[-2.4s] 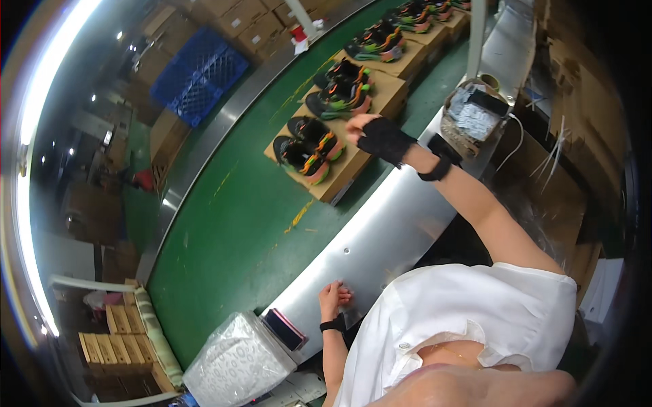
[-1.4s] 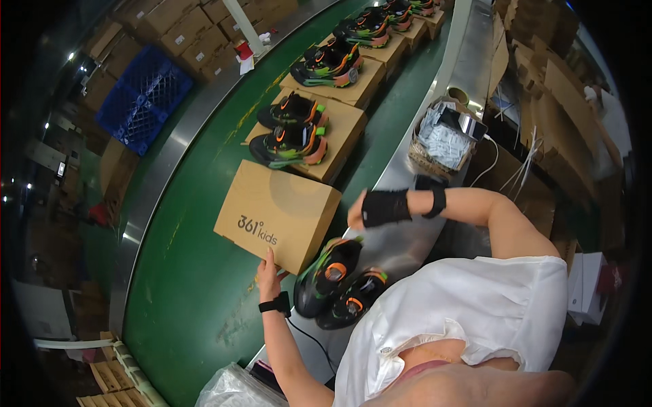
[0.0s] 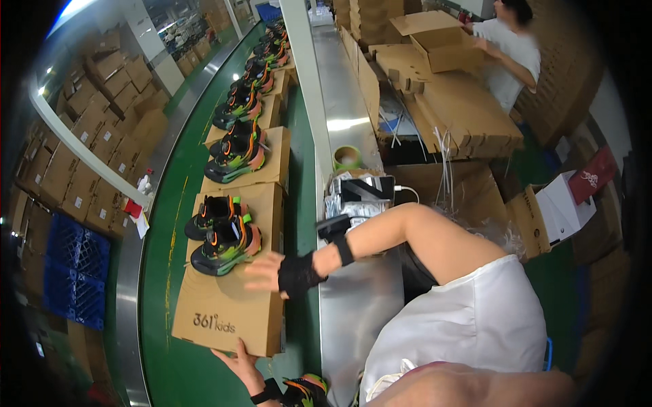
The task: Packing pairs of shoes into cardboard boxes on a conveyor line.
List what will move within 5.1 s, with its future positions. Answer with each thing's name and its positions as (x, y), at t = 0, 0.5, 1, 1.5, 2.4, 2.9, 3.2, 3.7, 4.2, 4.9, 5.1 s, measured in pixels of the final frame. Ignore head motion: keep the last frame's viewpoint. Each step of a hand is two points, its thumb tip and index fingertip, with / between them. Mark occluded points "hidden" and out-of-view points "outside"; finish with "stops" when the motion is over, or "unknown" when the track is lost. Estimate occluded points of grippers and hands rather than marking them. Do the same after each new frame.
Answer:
brown 361° kids shoebox: (230, 308) (222, 366) (235, 385) (272, 397) (270, 400) outside (269, 399) outside outside stops
black sneaker with orange and green trim: (304, 392) (304, 392) outside (345, 391) (346, 400) outside stops
black sneaker with orange and green trim: (362, 396) (362, 396) (362, 396) (362, 396) outside outside stops
white patterned tissue sheet: hidden hidden hidden hidden hidden outside outside outside outside (366, 394) (352, 382)
left hand: (239, 342)/(215, 342) (270, 378)/(251, 376) (277, 397)/(281, 398) outside outside outside outside outside outside outside outside
right hand: (282, 290)/(245, 284) (237, 313)/(233, 309) (308, 398)/(308, 394) (361, 363)/(367, 368) (382, 390)/(383, 382) outside outside outside outside (417, 353)/(410, 340) (416, 344)/(409, 333)

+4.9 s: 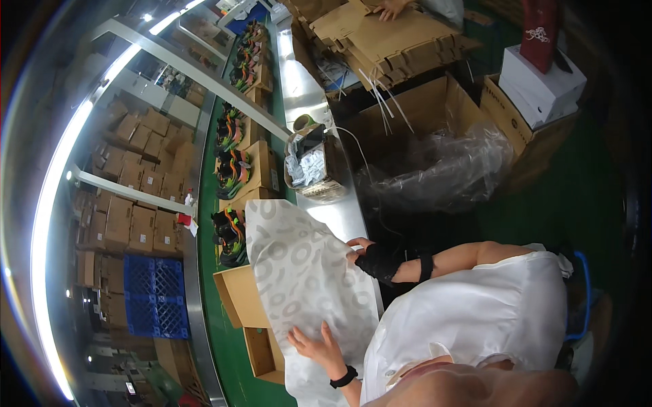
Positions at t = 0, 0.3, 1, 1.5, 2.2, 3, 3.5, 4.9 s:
black sneaker with orange and green trim: (354, 357) (354, 357) (354, 357) (354, 357) (354, 357) (354, 357) (354, 357) (275, 379)
white patterned tissue sheet: (311, 295) (312, 291) (327, 280) (332, 267) (328, 280) (263, 318) (282, 308) (293, 344)
left hand: (325, 326)/(296, 330) (320, 345)/(294, 356) (285, 355)/(275, 341) (302, 309)/(300, 292) (307, 367)/(308, 369) outside (297, 403)/outside outside
right hand: (349, 258)/(349, 249) (351, 251)/(350, 244) (354, 246)/(357, 239) (367, 229)/(369, 222) (340, 234)/(340, 221) (245, 259)/(245, 241) (268, 259)/(263, 231) (284, 377)/(292, 370)

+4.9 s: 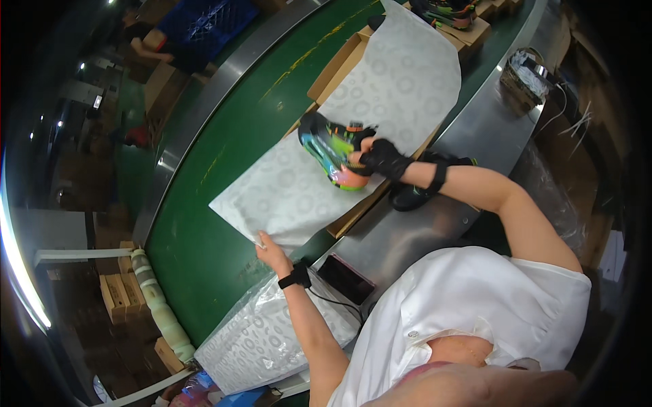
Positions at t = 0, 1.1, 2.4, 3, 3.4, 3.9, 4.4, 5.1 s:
brown 361° kids shoebox: (357, 209) (357, 209) (332, 170) (305, 179) (377, 171) (444, 173) (470, 157) (463, 160)
black sneaker with orange and green trim: (420, 188) (420, 188) (313, 178) (312, 173) hidden hidden hidden hidden
white patterned tissue sheet: (346, 142) (333, 152) (333, 152) (333, 152) hidden hidden hidden hidden
left hand: (262, 231)/(265, 230) (410, 200)/(396, 177) (304, 182)/(313, 188) (287, 234)/(283, 236) (358, 221)/(353, 219) (364, 148)/(371, 153) (410, 143)/(411, 146) (434, 183)/(432, 178)
right hand: (352, 158)/(366, 160) (521, 77)/(520, 75) (393, 189)/(390, 187) (363, 189)/(357, 165) (439, 194)/(418, 188) (496, 206)/(487, 195) (511, 191)/(508, 176) (503, 190)/(497, 178)

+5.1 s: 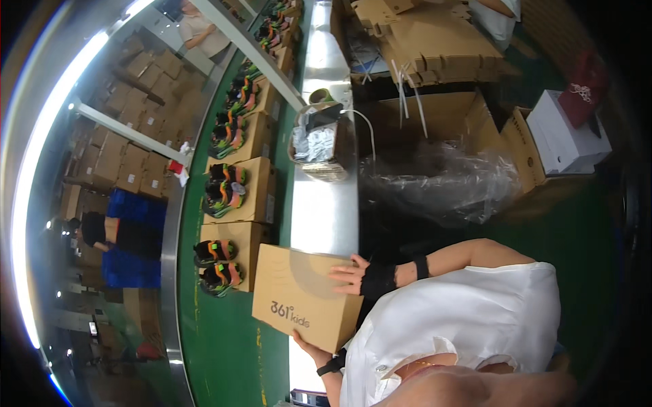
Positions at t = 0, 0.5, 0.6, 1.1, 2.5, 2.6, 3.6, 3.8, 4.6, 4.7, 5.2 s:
brown 361° kids shoebox: (308, 296) (302, 288) (295, 280) (281, 274) hidden hidden hidden hidden hidden hidden hidden
brown 361° kids shoebox: (237, 256) (237, 256) (237, 256) (237, 256) (237, 256) (237, 256) (226, 275) (227, 249) (222, 220) (223, 208) (239, 220)
black sneaker with orange and green trim: (216, 251) (216, 251) (216, 251) (216, 251) (210, 278) (208, 274) (303, 251) stops
black sneaker with orange and green trim: (221, 277) (221, 277) (221, 277) (221, 277) (224, 300) (221, 296) (326, 267) stops
left hand: (295, 334)/(303, 321) (293, 327)/(300, 316) (287, 323)/(295, 312) (274, 316)/(281, 306) outside outside (239, 305)/(230, 307) (243, 280)/(230, 284) (237, 231)/(222, 238) (242, 245)/(224, 250) (247, 260)/(237, 267)
right hand: (351, 290)/(337, 290) (359, 293)/(336, 285) (354, 293)/(332, 282) (343, 279)/(321, 278) (222, 287)/(224, 280) (219, 281)/(222, 277) (316, 223)/(311, 219) (305, 217)/(298, 213) (264, 208)/(248, 195) (265, 194)/(257, 184) (286, 174)/(286, 175)

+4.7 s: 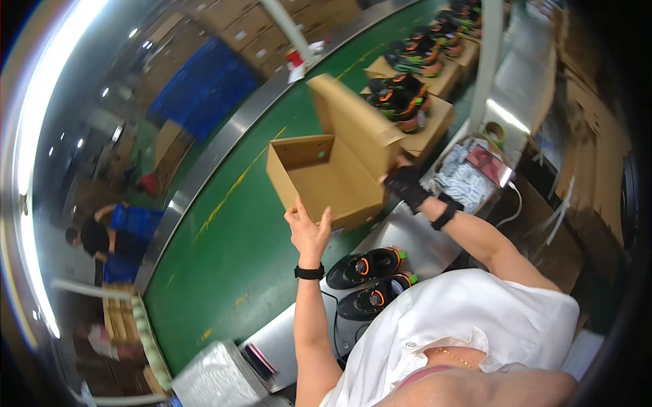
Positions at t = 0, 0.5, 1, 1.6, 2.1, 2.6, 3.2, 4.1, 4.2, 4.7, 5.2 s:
brown 361° kids shoebox: (331, 163) (336, 183) (318, 209) (316, 217) (303, 230) (291, 243) (292, 240) (275, 259) stops
small white desiccant packet: hidden hidden hidden hidden (409, 196) (265, 300) stops
left hand: (318, 212)/(296, 201) (311, 226)/(293, 221) (346, 226)/(336, 237) (332, 243)/(325, 266) (327, 246)/(324, 258) (227, 329)/(231, 326) (233, 370)/(232, 371) (349, 290)/(347, 276) (385, 294)/(383, 280) (418, 325)/(420, 318) (269, 376)/(270, 370)
right hand: (383, 183)/(383, 164) (418, 183)/(416, 180) (455, 182)/(453, 178) (440, 181)/(438, 179) (398, 199)/(396, 180) (299, 282)/(293, 268) (311, 301)/(300, 290) unknown

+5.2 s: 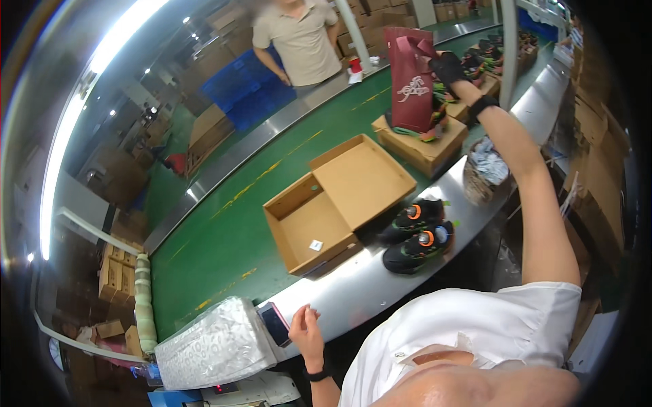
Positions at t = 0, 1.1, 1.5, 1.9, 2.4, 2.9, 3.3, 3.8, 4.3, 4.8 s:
brown 361° kids shoebox: (332, 207) (332, 207) (319, 209) (319, 213) (283, 218) stops
black sneaker with orange and green trim: (420, 247) (420, 247) (420, 247) (420, 247) (420, 247) (420, 247) (420, 247) (389, 268) (337, 200) (292, 246)
dark red gift bag: (412, 81) (317, 99) (285, 91) (285, 91) (285, 91) (285, 91) (285, 91) (285, 91) hidden hidden
white patterned tissue sheet: (212, 346) (212, 346) (217, 345) (219, 340) (218, 256) (304, 189) (338, 189) (328, 188) (294, 220) (270, 211)
left hand: (310, 312)/(311, 307) (262, 319)/(266, 319) (234, 343)/(235, 349) (225, 337)/(227, 342) (225, 248)/(230, 248) (277, 267)/(259, 255) (262, 257)/(267, 261) (275, 259)/(274, 255) (252, 274)/(251, 271) (260, 249)/(261, 245)
right hand: (418, 59)/(426, 63) (331, 128)/(336, 119) (347, 235)/(338, 227) (326, 270)/(327, 261) (263, 272)/(259, 248) (415, 127)/(431, 124) (435, 173)/(446, 165) (394, 273)/(388, 246) (336, 184)/(339, 193) (286, 237)/(290, 238)

